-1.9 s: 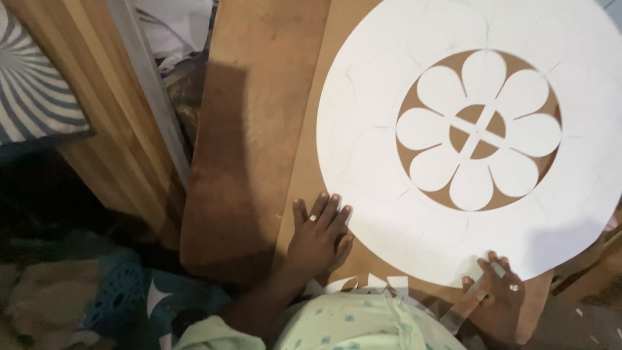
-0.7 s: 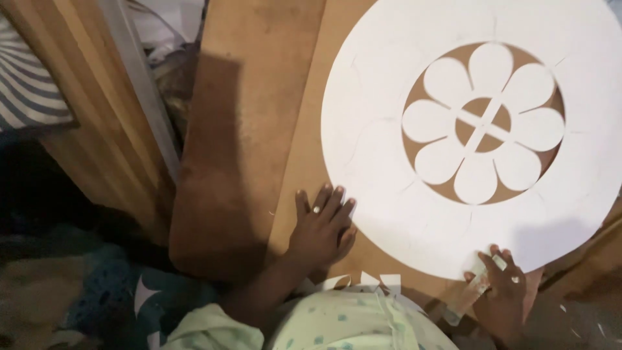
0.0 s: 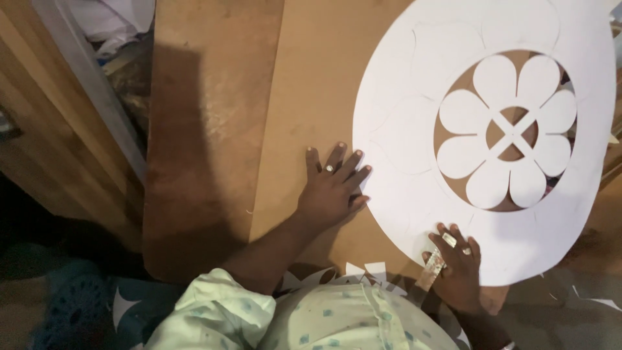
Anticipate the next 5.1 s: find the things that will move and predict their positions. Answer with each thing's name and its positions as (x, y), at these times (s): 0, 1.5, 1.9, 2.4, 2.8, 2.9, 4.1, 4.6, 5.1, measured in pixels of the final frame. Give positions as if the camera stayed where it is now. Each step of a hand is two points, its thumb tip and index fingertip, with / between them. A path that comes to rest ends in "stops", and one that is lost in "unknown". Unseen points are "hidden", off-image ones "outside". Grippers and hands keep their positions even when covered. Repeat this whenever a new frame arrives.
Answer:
round white paper flower stencil: (511, 133) (434, 64) (424, 43) (434, 36) (434, 33) stops
flat-handled craft knife: (431, 272) (470, 209) (446, 210) (423, 223) (433, 215) (435, 214) (478, 217) (481, 204) (483, 200)
left hand: (366, 200)/(367, 168) (354, 245)/(346, 212) (369, 248)/(367, 212) (373, 219)/(384, 190) (386, 200)/(397, 151) stops
right hand: (425, 256)/(432, 237) (464, 205)/(490, 173) (449, 193)/(473, 168) (422, 210)/(436, 182) (432, 204)/(443, 174) (432, 203)/(445, 174) (436, 196)/(436, 196) (433, 190)/(434, 188) (438, 184)/(439, 178)

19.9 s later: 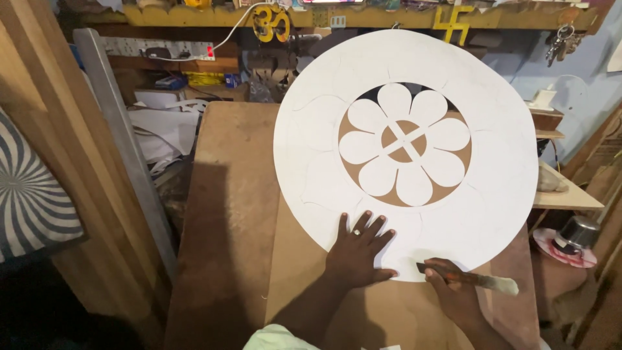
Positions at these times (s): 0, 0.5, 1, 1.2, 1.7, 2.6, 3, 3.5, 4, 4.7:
flat-handled craft knife: (468, 278) (469, 277) (471, 278) (472, 277) (477, 282) (448, 248) (443, 240) (441, 238) (441, 239) (439, 245)
right hand: (427, 271)/(427, 263) (427, 271)/(427, 263) (429, 272)/(429, 264) (429, 272)/(430, 264) (431, 274)/(432, 269) (415, 253)/(415, 254) (413, 251)/(414, 251) (410, 251)/(413, 254) (410, 254)/(413, 257) (410, 261)/(415, 263)

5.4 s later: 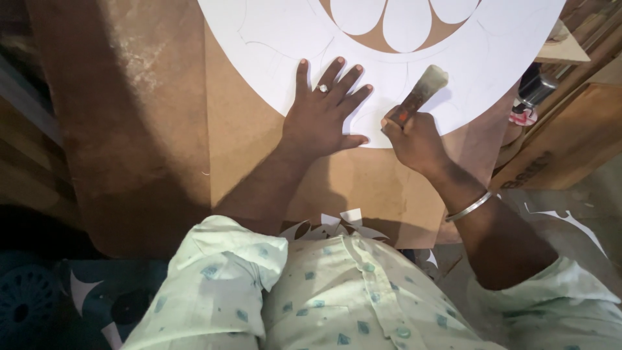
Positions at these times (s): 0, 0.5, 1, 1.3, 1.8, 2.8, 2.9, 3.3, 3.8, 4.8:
round white paper flower stencil: (398, 14) (398, 14) (398, 14) (398, 14) (398, 14) (398, 14) (398, 14) (398, 14) outside outside
flat-handled craft knife: (415, 99) (430, 87) (432, 90) (433, 89) (421, 73) (419, 95) (419, 95) (418, 115) (419, 156) (403, 151)
left hand: (364, 142)/(367, 85) (361, 150)/(374, 107) (361, 151)/(373, 111) (360, 151)/(373, 111) (359, 149)/(372, 108) (359, 149)/(372, 106) (359, 150)/(372, 107) (364, 154)/(374, 113) (377, 152)/(385, 109) (385, 164)/(390, 124)
right hand: (384, 125)/(390, 129) (391, 103)/(390, 105) (392, 101)/(391, 102) (391, 102)/(392, 104) (386, 99)/(389, 100) (389, 121)/(393, 123) (388, 122)/(393, 124) (389, 130)/(392, 131) (416, 124)/(417, 107) (403, 136)/(413, 103)

